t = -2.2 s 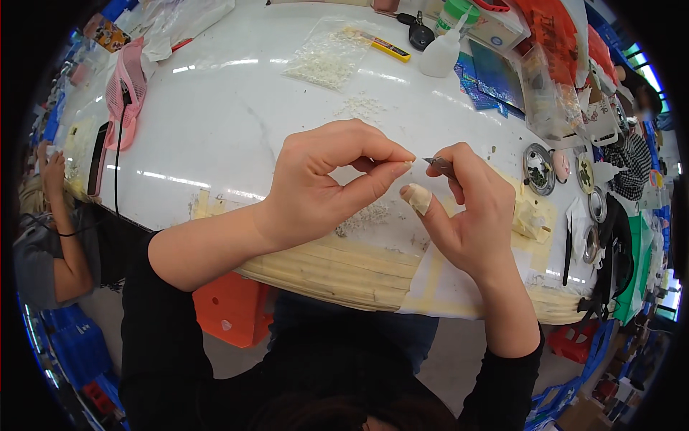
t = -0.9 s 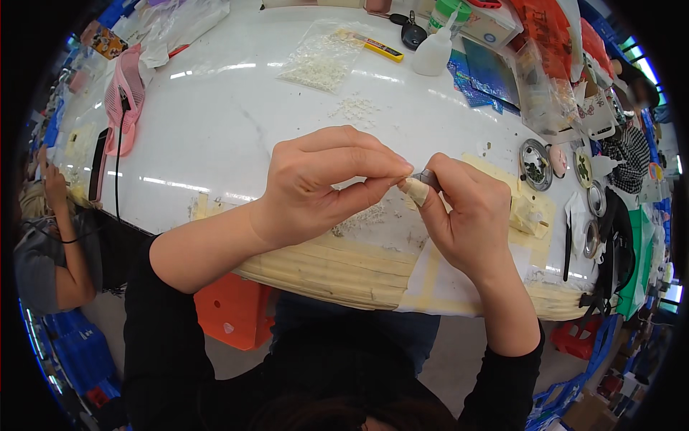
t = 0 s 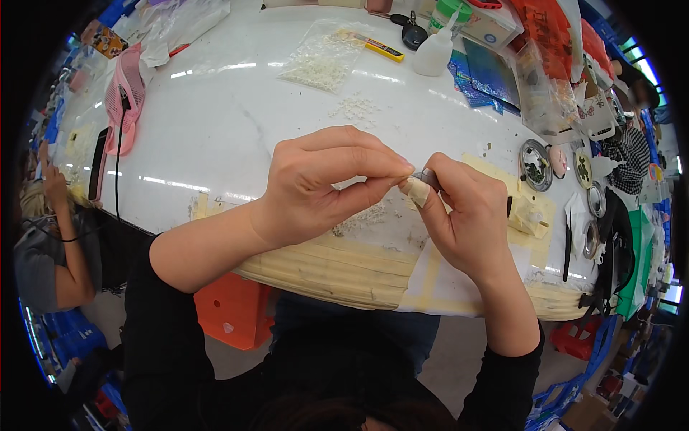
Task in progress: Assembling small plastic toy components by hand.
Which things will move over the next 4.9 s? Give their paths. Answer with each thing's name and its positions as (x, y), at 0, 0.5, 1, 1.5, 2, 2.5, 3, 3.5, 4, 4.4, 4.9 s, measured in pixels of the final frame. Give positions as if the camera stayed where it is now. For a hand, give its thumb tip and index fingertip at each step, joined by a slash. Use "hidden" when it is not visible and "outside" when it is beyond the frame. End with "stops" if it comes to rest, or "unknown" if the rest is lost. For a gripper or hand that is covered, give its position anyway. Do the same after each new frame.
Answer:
small metal craft knife: (428, 177) (459, 175) (460, 189) (463, 193) (449, 187) (445, 180) (428, 167) (427, 170) (428, 173) (427, 176) (431, 169)
right hand: (414, 188)/(433, 188) (438, 178)/(427, 156) (439, 186)/(418, 161) (431, 189)/(423, 172) (422, 187)/(420, 168) (422, 188)/(422, 171) (407, 184)/(430, 172) (411, 180)/(435, 178) (427, 183)/(438, 179) (425, 184)/(438, 182) (412, 182)/(440, 175)

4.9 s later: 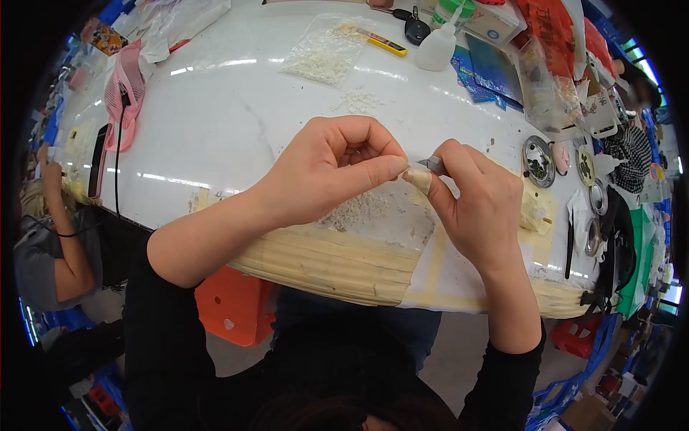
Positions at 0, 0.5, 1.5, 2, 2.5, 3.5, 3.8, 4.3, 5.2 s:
small metal craft knife: (434, 164) (430, 167) (429, 171) (430, 170) (431, 174) (446, 192) (463, 181) (461, 174) (472, 159)
tiny white plastic part: (407, 162) (406, 165) (408, 169) (408, 169) (409, 174) (397, 150) (397, 148) (391, 135) hidden
left hand: (398, 167)/(397, 168) (393, 173)/(391, 169) (389, 174)/(391, 169) (389, 175)/(394, 168) (388, 178)/(395, 172) (391, 154)/(387, 161) (390, 152)/(385, 157) (383, 142)/(379, 143) (387, 195)/(387, 189)
right hand: (415, 177)/(443, 170) (415, 179)/(438, 175) (419, 181)/(438, 180) (421, 180)/(439, 181) (423, 185)/(435, 183) (423, 196)/(417, 157) (431, 185)/(429, 165) (440, 178)/(427, 151) (454, 163)/(443, 141)

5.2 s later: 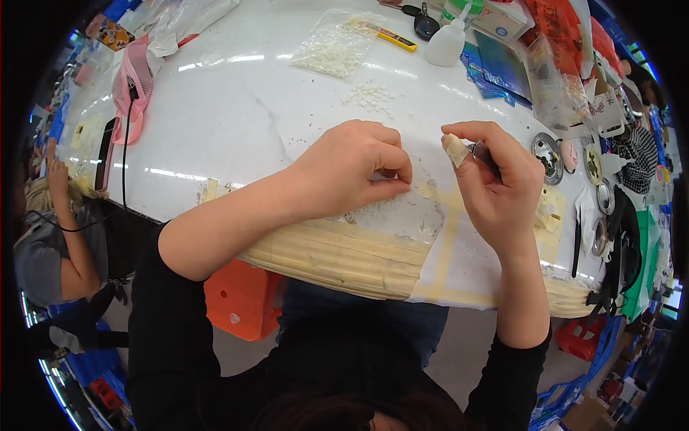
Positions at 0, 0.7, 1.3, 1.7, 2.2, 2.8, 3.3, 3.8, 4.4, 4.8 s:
small metal craft knife: (482, 153) (476, 166) (462, 171) (469, 166) (450, 152) (445, 157) (444, 159) (445, 161) (441, 160) (444, 164)
tiny white plastic part: (411, 186) (414, 133) (421, 152) (422, 156) (416, 145) (419, 156) stops
left hand: (397, 189)/(397, 182) (403, 124)/(415, 130) (408, 146)/(420, 147) (409, 163)/(414, 156) (404, 153)/(405, 150) (399, 159)/(412, 153) (399, 157)/(412, 153) (399, 161)/(410, 156) (399, 162)/(410, 158) (406, 162)/(408, 157)
right hand: (464, 157)/(454, 135) (453, 167)/(445, 144) (436, 176)/(433, 158) (431, 165)/(432, 159) (418, 173)/(437, 159) (430, 167)/(456, 163) (430, 169)/(452, 167) (440, 169)/(456, 165) (437, 171)/(453, 170) (434, 172)/(450, 175)

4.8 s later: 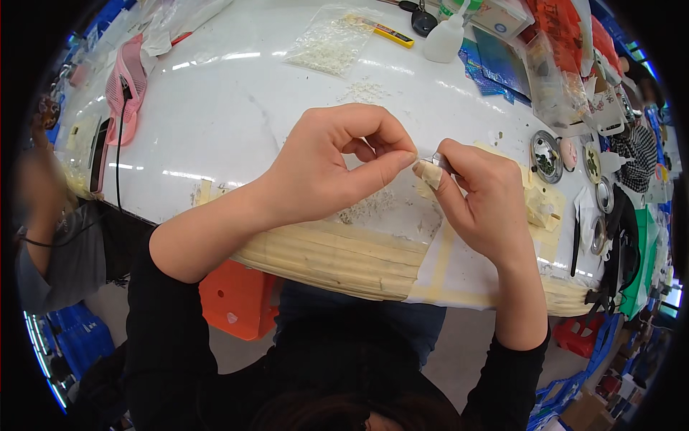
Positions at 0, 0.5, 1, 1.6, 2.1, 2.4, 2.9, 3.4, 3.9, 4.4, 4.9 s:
small metal craft knife: (442, 163) (459, 166) (464, 177) (467, 170) (465, 167) (467, 167) (466, 171) (452, 154) (441, 159) stops
tiny white plastic part: (417, 156) (408, 146) (405, 139) (414, 164) (419, 171) (420, 172) (419, 171) (416, 169) stops
left hand: (403, 161)/(405, 157) (404, 146)/(399, 155) (401, 140)/(396, 149) (408, 176)/(400, 175) (414, 179)/(409, 179) (413, 180)/(407, 180) (412, 179)/(407, 179) (407, 180)/(402, 177) (399, 165)/(403, 163) stops
right hand: (432, 171)/(448, 174) (429, 178)/(422, 138) (452, 176)/(434, 160) (442, 174)/(427, 156) (437, 170)/(425, 164) (431, 170)/(423, 166) (430, 171)/(422, 167) (430, 167)/(438, 158) (422, 171)/(450, 168) (423, 171)/(447, 171) (429, 173)/(448, 173)

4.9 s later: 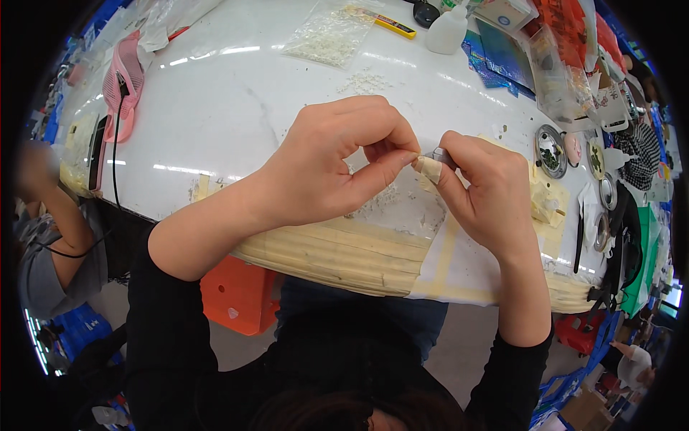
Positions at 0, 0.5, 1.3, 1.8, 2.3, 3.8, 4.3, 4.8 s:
small metal craft knife: (442, 156) (445, 153) (442, 153) (442, 153) (443, 147) (480, 187) (465, 173) (472, 169)
left hand: (398, 156)/(406, 153) (406, 160)/(406, 158) (413, 156)/(405, 165) (414, 157)/(404, 164) (413, 155)/(404, 164) (407, 165)/(411, 173) (409, 146)/(417, 152) (409, 150)/(416, 147)
right hand: (432, 167)/(452, 166) (429, 165)/(452, 160) (424, 168)/(450, 159) (423, 170)/(451, 158) (422, 166)/(451, 155) (446, 187)/(417, 156) (444, 166)/(430, 138) (446, 164)/(431, 136)

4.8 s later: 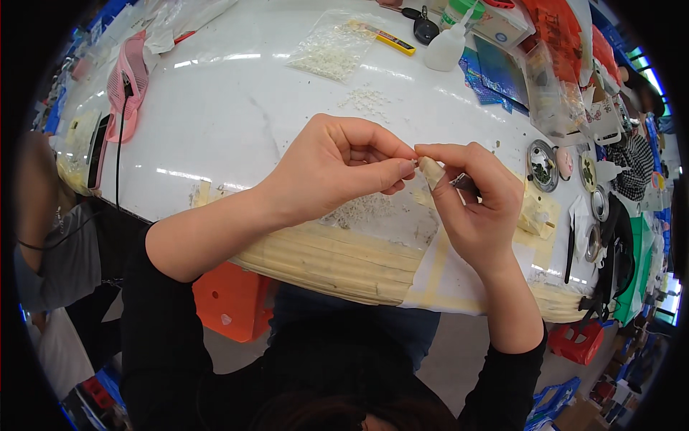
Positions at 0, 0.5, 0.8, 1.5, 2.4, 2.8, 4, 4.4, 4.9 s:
small metal craft knife: (464, 183) (461, 188) (465, 183) (458, 190) (455, 181) (455, 181) (439, 169) (439, 171) (441, 176)
right hand: (439, 178)/(425, 152) (443, 183)/(422, 148) (442, 178)/(430, 150) (439, 181)/(424, 155) (433, 182)/(431, 164) (427, 186)/(433, 166) (421, 177)/(444, 177) (426, 181)/(444, 182) (414, 183)/(446, 182)

